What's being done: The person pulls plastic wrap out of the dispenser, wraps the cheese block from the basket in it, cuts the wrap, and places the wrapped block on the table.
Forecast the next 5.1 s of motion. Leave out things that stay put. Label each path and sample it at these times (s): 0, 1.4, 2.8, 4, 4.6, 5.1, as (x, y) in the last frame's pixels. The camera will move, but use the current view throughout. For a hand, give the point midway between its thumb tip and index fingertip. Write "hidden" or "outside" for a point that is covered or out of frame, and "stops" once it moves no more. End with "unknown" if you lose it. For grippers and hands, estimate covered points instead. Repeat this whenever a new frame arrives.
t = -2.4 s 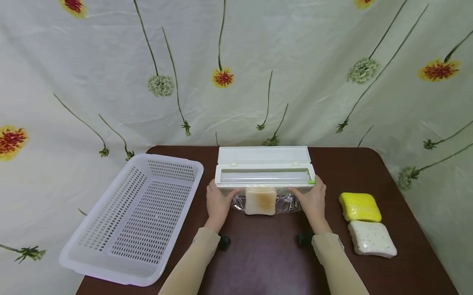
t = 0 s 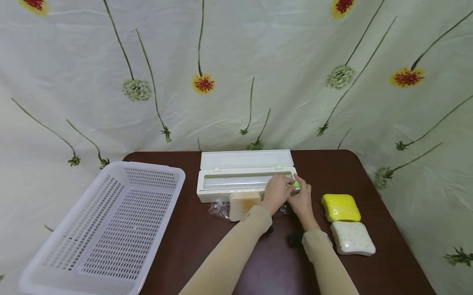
green cutter slider: (296, 185) (270, 185) (201, 186) stops
left hand: (285, 185) (259, 185) (190, 186) (205, 198) (207, 205) (205, 209)
right hand: (280, 184) (276, 184) (278, 183) (269, 196) (271, 199) (272, 201)

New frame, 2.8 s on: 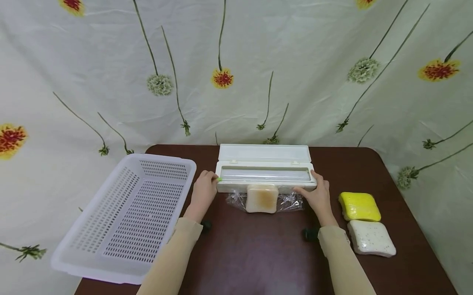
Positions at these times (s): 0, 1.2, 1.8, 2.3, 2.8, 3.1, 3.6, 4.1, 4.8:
toast-shaped cream and brown block: (262, 198) (262, 198) (262, 198) (262, 201) (262, 201) (262, 199) (261, 199) (262, 201) (267, 224)
clear plastic wrap sheet: (265, 201) (265, 202) (265, 201) (265, 203) (265, 203) (264, 201) (264, 201) (264, 202) (270, 225)
left hand: (208, 179) (222, 191) (223, 197) (222, 202) (226, 199) (228, 200) (227, 199) (228, 200) (230, 224)
right hand: (294, 180) (286, 191) (287, 195) (288, 197) (285, 198) (283, 196) (282, 196) (281, 196) (289, 216)

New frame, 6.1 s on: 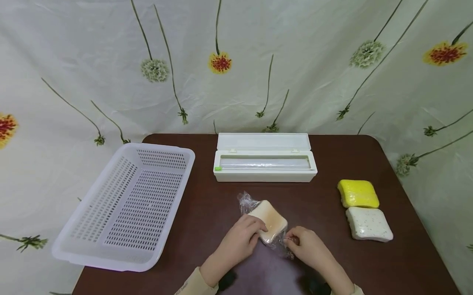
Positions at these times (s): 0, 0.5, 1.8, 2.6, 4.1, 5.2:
left hand: (252, 231) (247, 248) (251, 229) (244, 213) (250, 206) (253, 219)
right hand: (275, 241) (258, 253) (258, 235) (263, 219) (257, 209) (256, 219)

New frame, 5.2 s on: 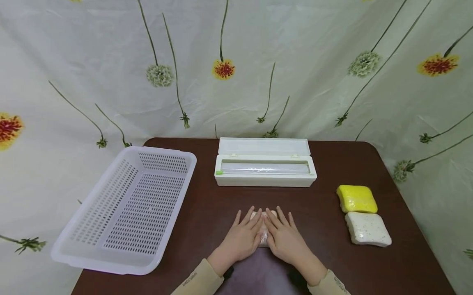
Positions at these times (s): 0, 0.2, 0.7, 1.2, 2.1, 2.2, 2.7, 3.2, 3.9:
toast-shaped cream and brown block: (264, 228) (264, 229) (265, 228) (264, 228) (274, 224) (274, 227) (288, 229) (356, 249) (380, 260)
clear plastic wrap sheet: (264, 228) (264, 229) (265, 228) (264, 228) (274, 224) (274, 227) (288, 229) (356, 249) (380, 260)
left hand: (254, 223) (252, 218) (253, 213) (253, 215) (257, 215) (259, 219) (255, 215) (249, 212) (248, 211)
right hand: (256, 223) (258, 223) (255, 244) (260, 235) (279, 213) (275, 219) (287, 224) (352, 244) (380, 258)

